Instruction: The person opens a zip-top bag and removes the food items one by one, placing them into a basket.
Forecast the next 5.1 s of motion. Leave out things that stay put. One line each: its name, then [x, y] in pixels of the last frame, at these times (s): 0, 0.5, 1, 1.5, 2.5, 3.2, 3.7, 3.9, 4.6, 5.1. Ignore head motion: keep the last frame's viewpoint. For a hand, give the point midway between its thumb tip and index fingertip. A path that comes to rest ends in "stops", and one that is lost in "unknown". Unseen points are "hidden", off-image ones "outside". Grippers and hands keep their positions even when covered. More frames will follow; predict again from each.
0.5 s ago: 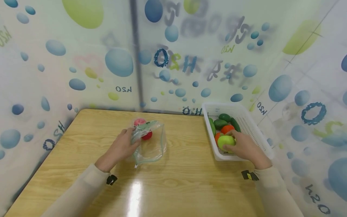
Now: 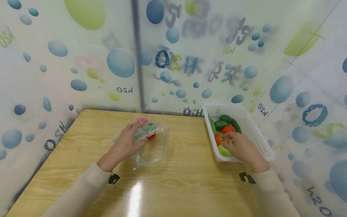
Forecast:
dark red apple: [151, 135] [151, 135] [151, 135] [151, 135] [159, 138] [162, 143] [163, 141] [163, 140] [171, 133] [185, 122]
right hand: [218, 142] [201, 135] [164, 143] [155, 136] [154, 139] [153, 143] [153, 143] [153, 142] [160, 134] [176, 122]

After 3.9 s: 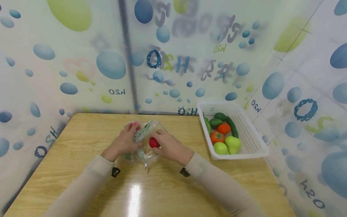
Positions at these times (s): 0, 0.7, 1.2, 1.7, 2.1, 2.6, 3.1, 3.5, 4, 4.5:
dark red apple: [155, 142] [161, 134] [176, 122] [200, 110] [208, 112] [209, 125] stops
right hand: [147, 144] [154, 135] [169, 122] [194, 110] [203, 113] [206, 127] [204, 120] [193, 119] [161, 134] [146, 142]

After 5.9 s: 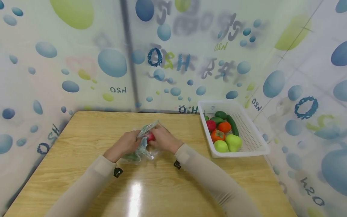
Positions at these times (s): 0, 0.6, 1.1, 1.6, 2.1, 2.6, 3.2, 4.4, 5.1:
pinkish-red apple: [151, 137] [153, 139] [153, 140] [154, 140] [159, 136] [171, 132] [193, 125] [235, 125] [236, 131]
left hand: [139, 138] [142, 140] [141, 139] [140, 136] [140, 134] [139, 134] [138, 135] [136, 135] [133, 134]
right hand: [145, 137] [147, 139] [148, 141] [148, 140] [152, 137] [164, 133] [186, 125] [232, 126] [233, 128]

